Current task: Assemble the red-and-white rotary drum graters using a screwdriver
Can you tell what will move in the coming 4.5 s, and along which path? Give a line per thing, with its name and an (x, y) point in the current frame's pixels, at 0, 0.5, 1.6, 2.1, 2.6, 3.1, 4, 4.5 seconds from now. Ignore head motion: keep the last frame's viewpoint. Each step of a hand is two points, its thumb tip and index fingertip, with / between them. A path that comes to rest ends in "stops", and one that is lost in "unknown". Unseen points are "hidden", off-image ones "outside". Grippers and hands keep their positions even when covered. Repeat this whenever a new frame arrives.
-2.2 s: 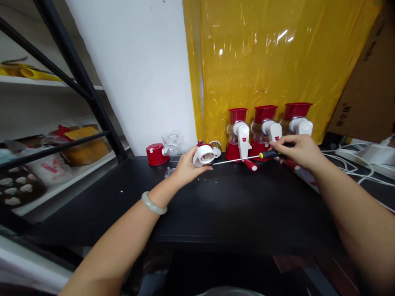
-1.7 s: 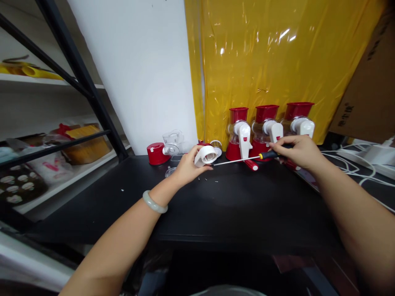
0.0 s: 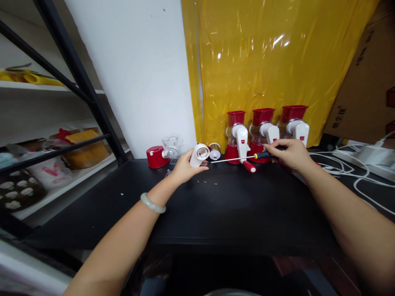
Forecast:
white crank handle with red grip: (199, 155) (198, 156) (198, 156) (198, 155) (190, 153) (186, 152) stops
black and yellow screwdriver: (252, 157) (252, 158) (252, 158) (252, 157) (255, 146) (249, 149) (245, 156) (245, 156)
left hand: (209, 169)/(204, 152) (209, 168)/(204, 155) (209, 167)/(204, 154) (209, 167)/(204, 154) (200, 153)/(195, 150) (198, 152)/(189, 144) (199, 155)/(190, 150) (200, 155)/(191, 151)
right hand: (264, 146)/(267, 152) (262, 147)/(266, 153) (263, 146)/(267, 153) (263, 147)/(267, 153) (272, 139)/(273, 144) (269, 143)/(268, 149) (263, 147)/(263, 155) (262, 147)/(264, 156)

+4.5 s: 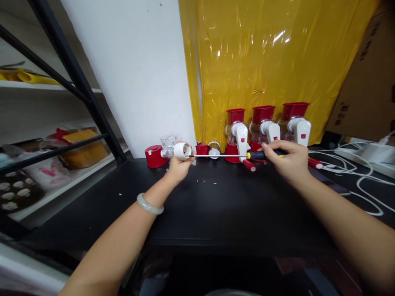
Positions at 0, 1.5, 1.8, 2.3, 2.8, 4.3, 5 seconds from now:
white crank handle with red grip: (184, 153) (190, 165) (192, 168) stops
left hand: (199, 154)/(189, 151) (198, 163)/(196, 160) (201, 166)/(199, 163) stops
right hand: (262, 146)/(264, 155) (261, 144)/(263, 142) (264, 140)/(266, 143) (266, 144)/(264, 143) stops

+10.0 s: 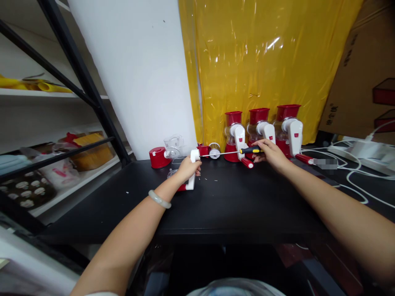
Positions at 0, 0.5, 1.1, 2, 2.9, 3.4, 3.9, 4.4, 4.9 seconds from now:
white crank handle with red grip: (193, 166) (193, 166) (193, 166) (193, 166) (193, 166) (193, 166) (192, 166) (192, 162) (190, 157)
left hand: (200, 164)/(200, 162) (201, 165)/(200, 163) (200, 164)/(200, 162) (200, 164)/(200, 162) (200, 164)/(200, 163) (200, 164)/(200, 162) (200, 164)/(200, 162) (198, 161)/(197, 158) (197, 158)/(196, 153)
right hand: (256, 144)/(255, 145) (260, 148)/(255, 143) (257, 143)/(255, 143) (258, 145)/(255, 142) (255, 141)/(256, 146) (260, 147)/(257, 144) (257, 142)/(257, 142) (262, 138)/(259, 141) (260, 142)/(260, 140)

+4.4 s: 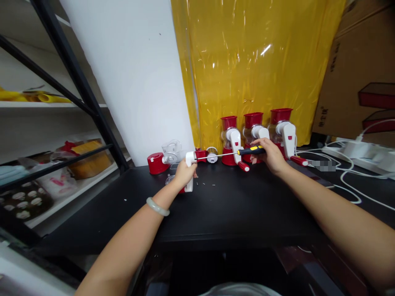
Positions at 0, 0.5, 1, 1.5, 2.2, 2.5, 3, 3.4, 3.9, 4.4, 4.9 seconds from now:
white crank handle with red grip: (189, 167) (188, 162) (184, 158) (182, 158) (188, 162) stops
left hand: (196, 166)/(195, 163) (195, 163)/(194, 159) (194, 160)/(189, 154) (192, 156)/(184, 153) (193, 163)/(192, 155) (194, 165)/(194, 157) (195, 166)/(195, 160) (195, 165)/(195, 159) (195, 165)/(196, 160) (196, 165)/(196, 160) (195, 164)/(194, 157)

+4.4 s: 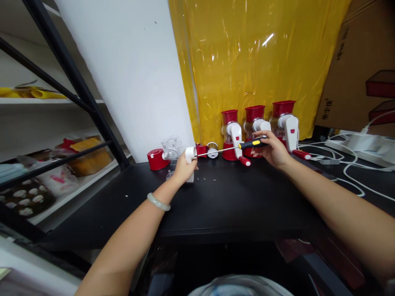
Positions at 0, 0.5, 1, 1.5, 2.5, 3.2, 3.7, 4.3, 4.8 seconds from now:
white crank handle with red grip: (189, 159) (188, 158) (190, 158) (188, 156) (182, 155) (185, 153) (187, 153) (188, 161) (180, 154)
left hand: (196, 161)/(196, 156) (194, 159)/(194, 152) (194, 161)/(193, 154) (193, 159)/(192, 152) (191, 156)/(186, 149) (190, 158)/(188, 150) (190, 158)/(188, 151) (194, 161)/(195, 156) (185, 158)/(183, 148)
right hand: (259, 140)/(257, 134) (254, 136)/(252, 137) (258, 141)/(259, 132) (256, 134)/(250, 140) (257, 139)/(253, 135) (257, 139)/(252, 137) (254, 136)/(251, 141) (254, 138)/(255, 138) (252, 138)/(252, 148)

